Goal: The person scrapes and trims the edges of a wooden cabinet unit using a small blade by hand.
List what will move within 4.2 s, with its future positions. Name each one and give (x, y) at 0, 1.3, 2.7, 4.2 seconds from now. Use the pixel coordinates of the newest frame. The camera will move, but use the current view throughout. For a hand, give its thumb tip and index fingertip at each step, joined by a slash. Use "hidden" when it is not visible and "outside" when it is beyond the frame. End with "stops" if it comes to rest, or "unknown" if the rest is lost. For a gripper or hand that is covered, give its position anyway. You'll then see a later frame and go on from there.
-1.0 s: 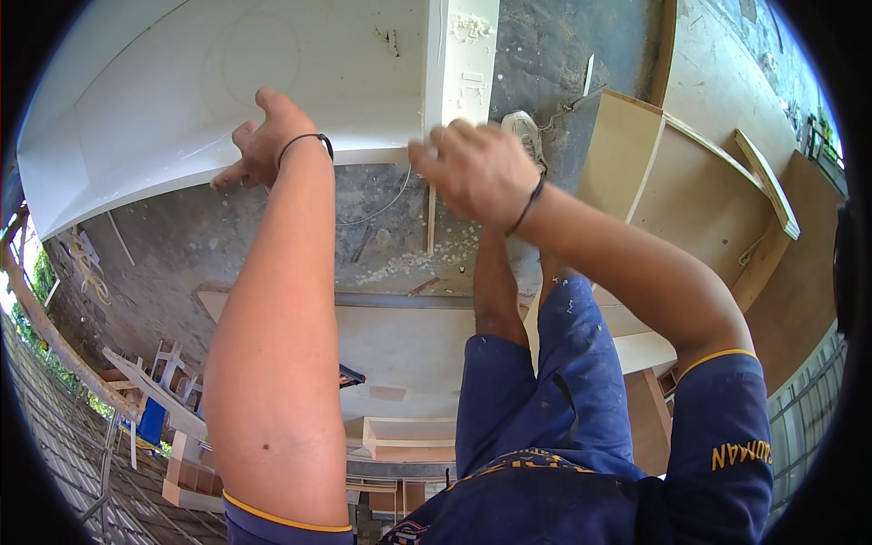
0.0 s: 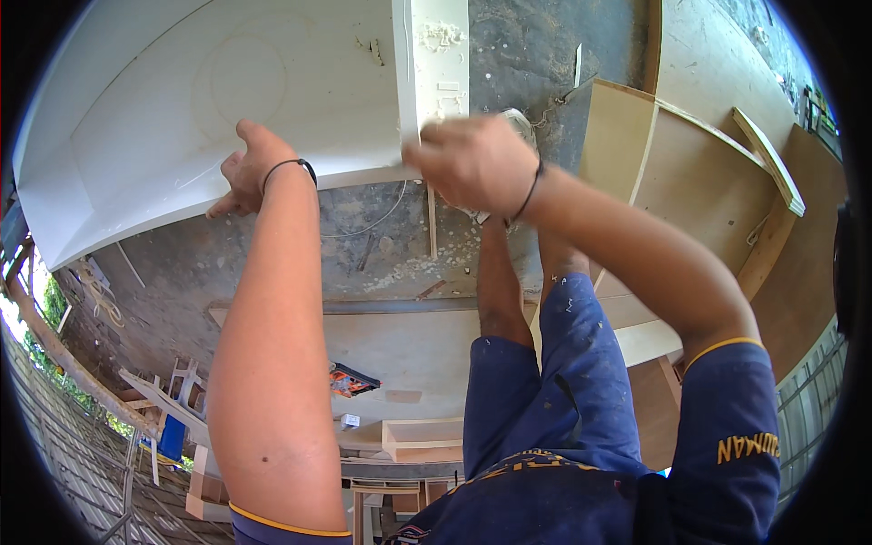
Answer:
left hand: (246, 125)/(248, 156) (244, 128)/(248, 158) (245, 127)/(249, 159) (406, 27)/(378, 33)
right hand: (433, 143)/(419, 136) (425, 161)/(420, 152) (434, 170)/(432, 163) (718, 140)/(715, 134)

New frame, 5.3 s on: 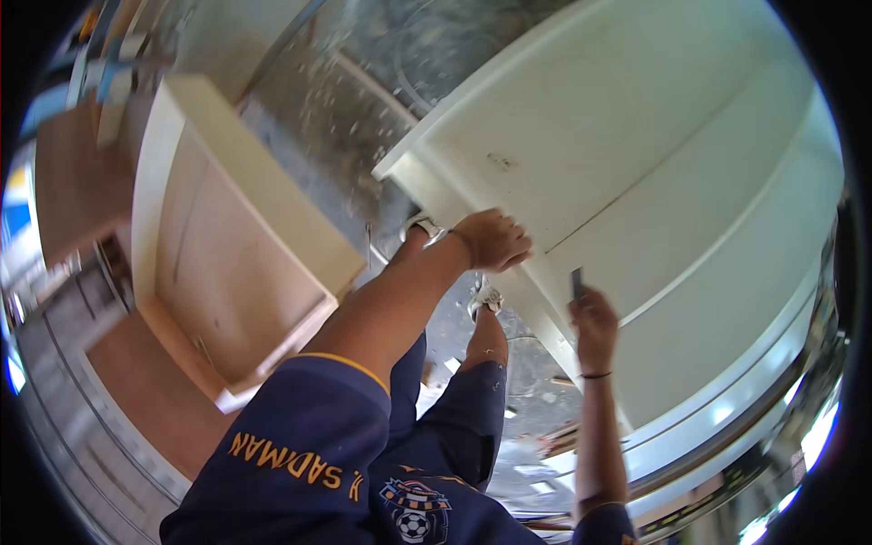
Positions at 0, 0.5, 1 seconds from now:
small metal scraper blade: (578, 283) (432, 171) (454, 170)
left hand: (523, 259)/(516, 250) (541, 259)/(500, 232) (575, 318)/(555, 290)
right hand: (575, 305)/(577, 290) (463, 163)/(437, 164) (459, 157)/(456, 161)

